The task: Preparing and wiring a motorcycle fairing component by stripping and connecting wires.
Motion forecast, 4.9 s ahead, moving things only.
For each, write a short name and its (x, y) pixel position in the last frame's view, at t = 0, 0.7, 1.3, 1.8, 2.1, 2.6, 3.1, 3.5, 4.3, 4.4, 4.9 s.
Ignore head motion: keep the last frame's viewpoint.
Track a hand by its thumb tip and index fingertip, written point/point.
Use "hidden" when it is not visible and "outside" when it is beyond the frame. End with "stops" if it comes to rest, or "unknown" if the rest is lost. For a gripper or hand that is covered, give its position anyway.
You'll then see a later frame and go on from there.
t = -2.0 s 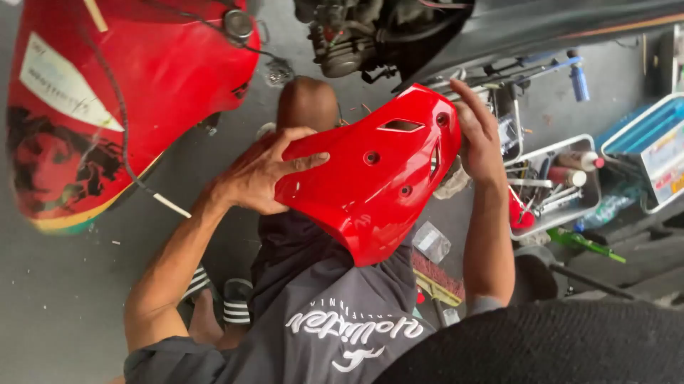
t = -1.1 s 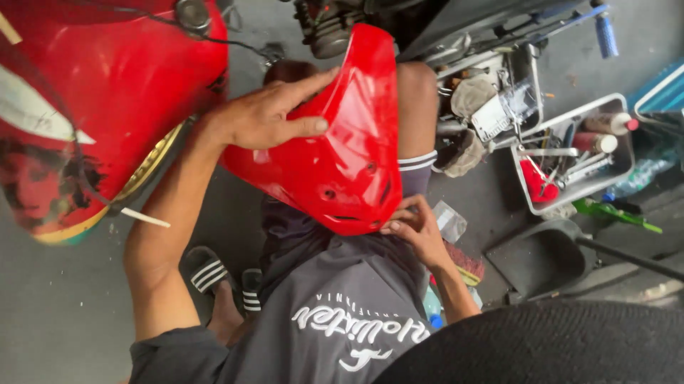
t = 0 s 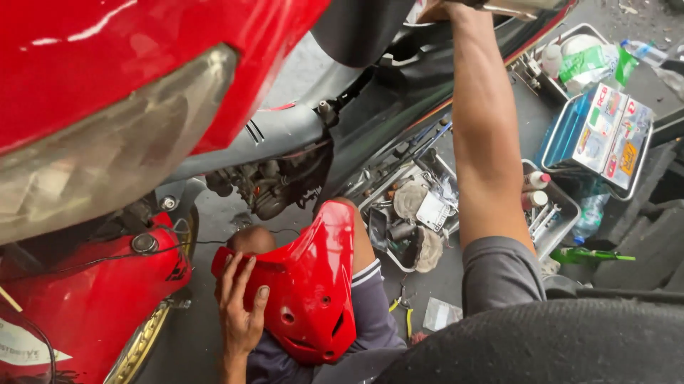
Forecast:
red motorcycle fairing panel: (299, 288) (308, 283) (290, 273) stops
small LED cardboard box: hidden hidden (400, 250) (371, 239) (363, 248) (413, 303) (404, 286) stops
small black LED light with cable: hidden hidden hidden (427, 259) (434, 281) (423, 329) hidden hidden (407, 302) (405, 305) (431, 297)
left hand: (261, 284)/(253, 257) (289, 286)/(282, 259) (425, 271)/(418, 237) (374, 233)/(390, 224) (370, 243)/(383, 230) (422, 295)/(421, 269) (425, 318)/(428, 294) (414, 315)/(416, 293) (406, 310)/(409, 291) (408, 311)/(411, 292) (403, 305)/(405, 283)

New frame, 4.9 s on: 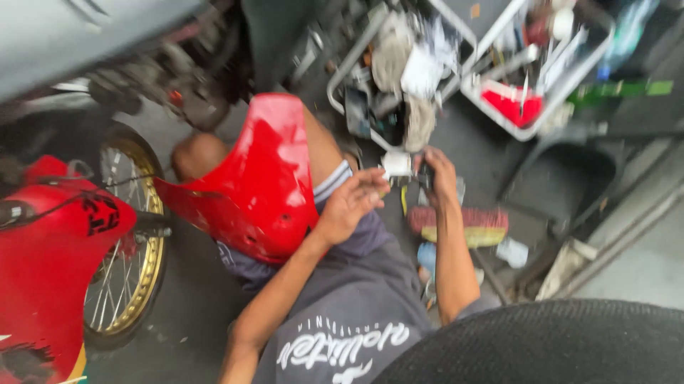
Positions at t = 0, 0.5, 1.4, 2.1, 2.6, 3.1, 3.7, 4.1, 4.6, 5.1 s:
small black LED light with cable: (419, 176) (328, 203) (324, 192) (316, 192) (278, 185) (228, 220) (241, 226) (228, 236) (219, 233) (252, 229)
small black LED light with cable: hidden hidden hidden hidden (347, 87) (290, 174) (290, 196) (310, 191) (305, 195) (292, 215)
left hand: (378, 197)/(380, 172) (334, 212)/(334, 180) (327, 197)/(328, 165) (322, 200)/(321, 167) (280, 192)/(273, 158) (237, 241)/(211, 196) (254, 236)/(232, 199) (237, 248)/(230, 210) (217, 238)/(215, 221) (258, 239)/(235, 237)
right hand: (427, 153)/(422, 147) outside outside unknown

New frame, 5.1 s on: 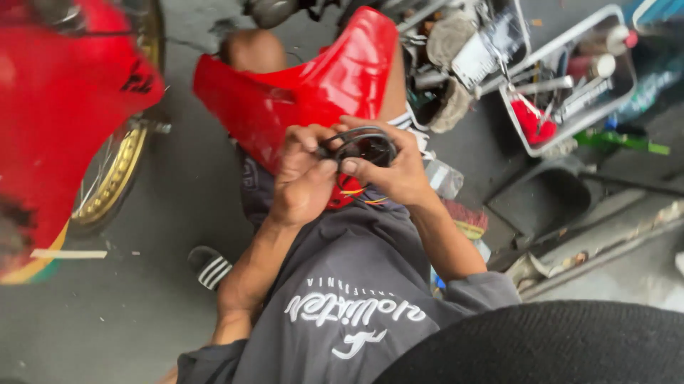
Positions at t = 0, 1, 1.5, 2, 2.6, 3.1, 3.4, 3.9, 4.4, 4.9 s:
small black LED light with cable: (331, 149) (360, 190) (293, 170) (283, 186) (223, 186) (254, 215) (270, 229) (270, 229) (270, 229) (306, 238)
small black LED light with cable: (372, 149) (459, 147) (459, 138) (391, 155) (427, 162) (370, 210) (380, 182) (400, 187) (385, 221) (373, 218)
left hand: (332, 162)/(311, 152) (361, 186)/(361, 178) (299, 178)/(284, 159) (287, 189)/(286, 171) (237, 184)/(252, 169) (307, 250)/(301, 192) (328, 189)/(337, 176) (364, 188)/(362, 167) (369, 195)/(369, 177) (344, 142)/(351, 126)
right hand: (342, 168)/(347, 117) (436, 145)/(438, 151) (451, 131)/(445, 121) (387, 163)/(364, 126) (404, 162)/(400, 162) (346, 213)/(337, 213) (370, 167)/(364, 169) (405, 184)/(398, 167) (400, 231)/(396, 216) (353, 224)/(345, 200)

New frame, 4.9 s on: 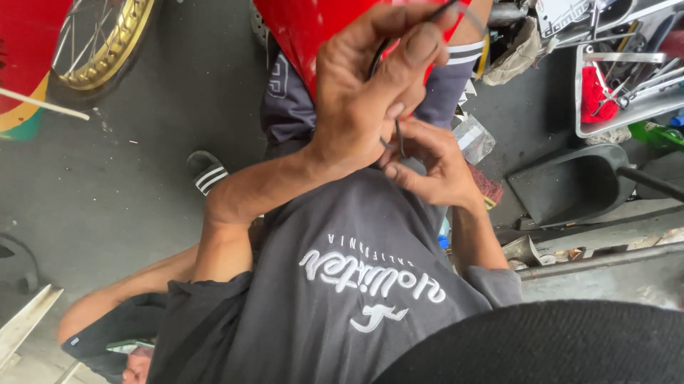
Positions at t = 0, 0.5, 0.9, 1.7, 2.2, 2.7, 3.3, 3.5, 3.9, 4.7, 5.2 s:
red motorcycle fairing panel: (326, 32) (326, 32) (326, 32) (326, 32) (326, 32) (326, 32) (369, 30) (390, 34) (457, 82) (338, 136) (307, 114)
small black LED light with cable: (325, 171) (370, 193) (384, 198) (382, 195) (390, 175) (387, 177) (386, 172) (387, 178) hidden hidden hidden
small black LED light with cable: (410, 165) (422, 203) (414, 196) (402, 186) (409, 175) (406, 179) (411, 169) (413, 174) hidden hidden hidden
left hand: (429, 50)/(445, 27) (412, 0)/(401, 29) (381, 131)/(395, 113) (367, 143)/(359, 139) (321, 128)/(325, 141) (349, 113)/(339, 131) (337, 117)/(296, 76) (345, 123)/(320, 86) (366, 121)/(353, 81) (405, 75)/(403, 57) (403, 75)/(386, 65)
right hand: (385, 168)/(383, 137) (436, 197)/(411, 177) (402, 217)/(385, 182) (394, 147)/(384, 152) (410, 131)/(406, 131) (390, 119)/(388, 113) (392, 108)/(407, 80) (403, 137)/(401, 112) (405, 173)/(398, 165) (508, 210)/(528, 88) (659, 178)/outside

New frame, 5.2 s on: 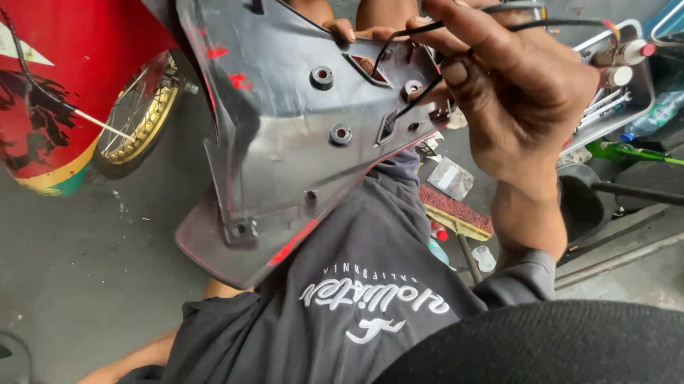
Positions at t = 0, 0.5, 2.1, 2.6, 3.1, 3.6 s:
red motorcycle fairing panel: (294, 133) (350, 173) (357, 156) stops
left hand: (363, 107)/(350, 102) (341, 91)/(321, 101) (367, 70)/(385, 77) (379, 61)/(386, 74) (374, 73)/(379, 88) (370, 74)/(376, 87)
right hand: (460, 70)/(449, 5) outside outside (373, 32)/(386, 59) outside outside

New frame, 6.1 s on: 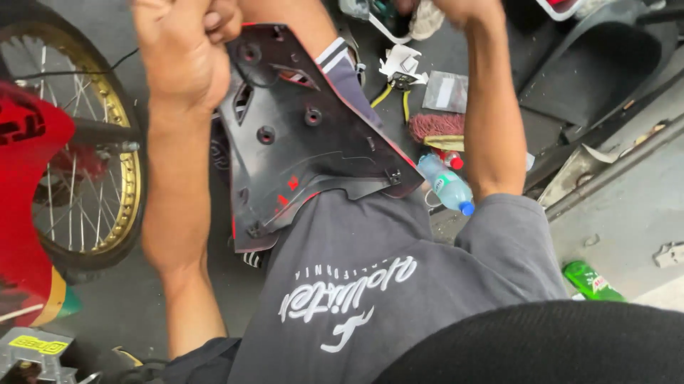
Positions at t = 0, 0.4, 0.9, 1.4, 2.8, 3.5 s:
yellow-handled cutting pliers: (394, 94) (394, 94) (377, 63) outside outside outside
left hand: outside/(181, 13) outside outside outside outside outside

